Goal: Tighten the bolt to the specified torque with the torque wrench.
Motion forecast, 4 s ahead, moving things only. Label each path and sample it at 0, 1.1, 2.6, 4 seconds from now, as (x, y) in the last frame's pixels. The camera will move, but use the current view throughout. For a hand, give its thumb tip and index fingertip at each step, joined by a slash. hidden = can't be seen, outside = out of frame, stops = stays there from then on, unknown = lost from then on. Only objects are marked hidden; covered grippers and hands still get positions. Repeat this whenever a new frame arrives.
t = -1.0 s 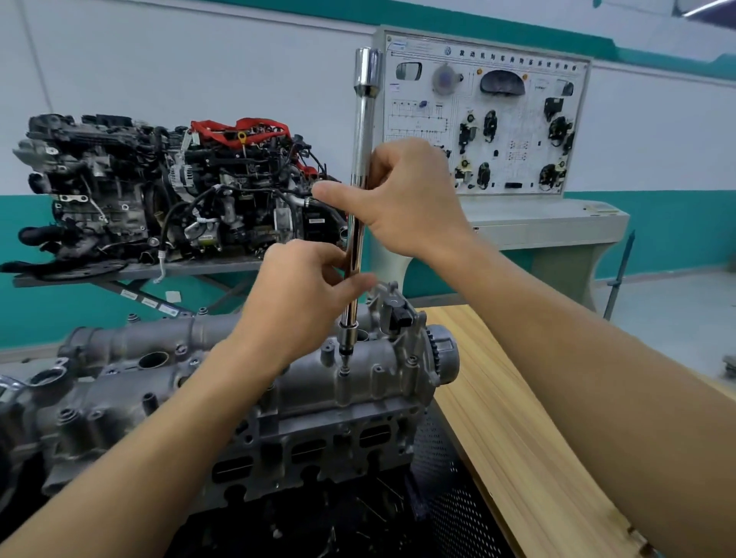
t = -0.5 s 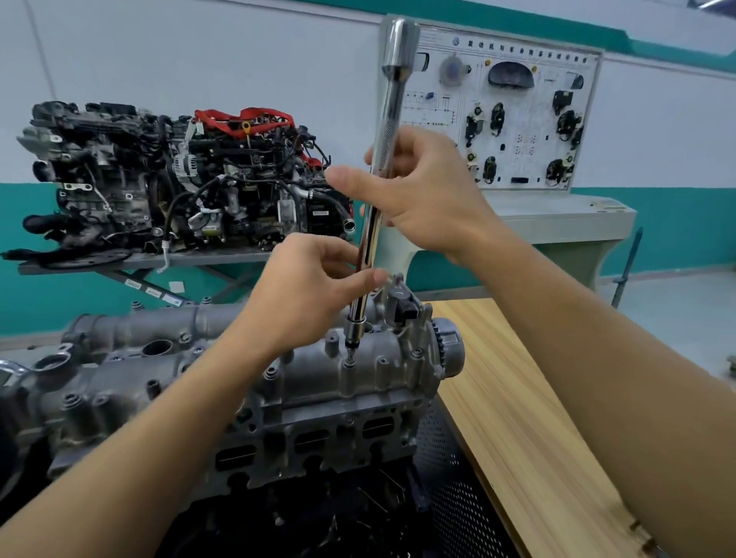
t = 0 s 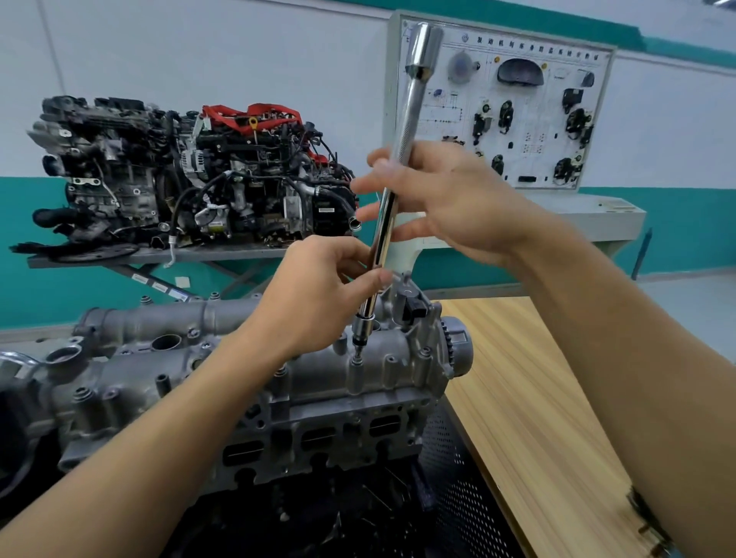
chrome extension bar with bit socket: (390, 198) (371, 194) (371, 199) outside
left hand: (391, 270)/(387, 274) (385, 264)/(372, 318) (360, 350)/(356, 334) (653, 539)/(659, 531)
right hand: (371, 168)/(371, 180) (352, 172)/(356, 193) (357, 160)/(355, 184) outside

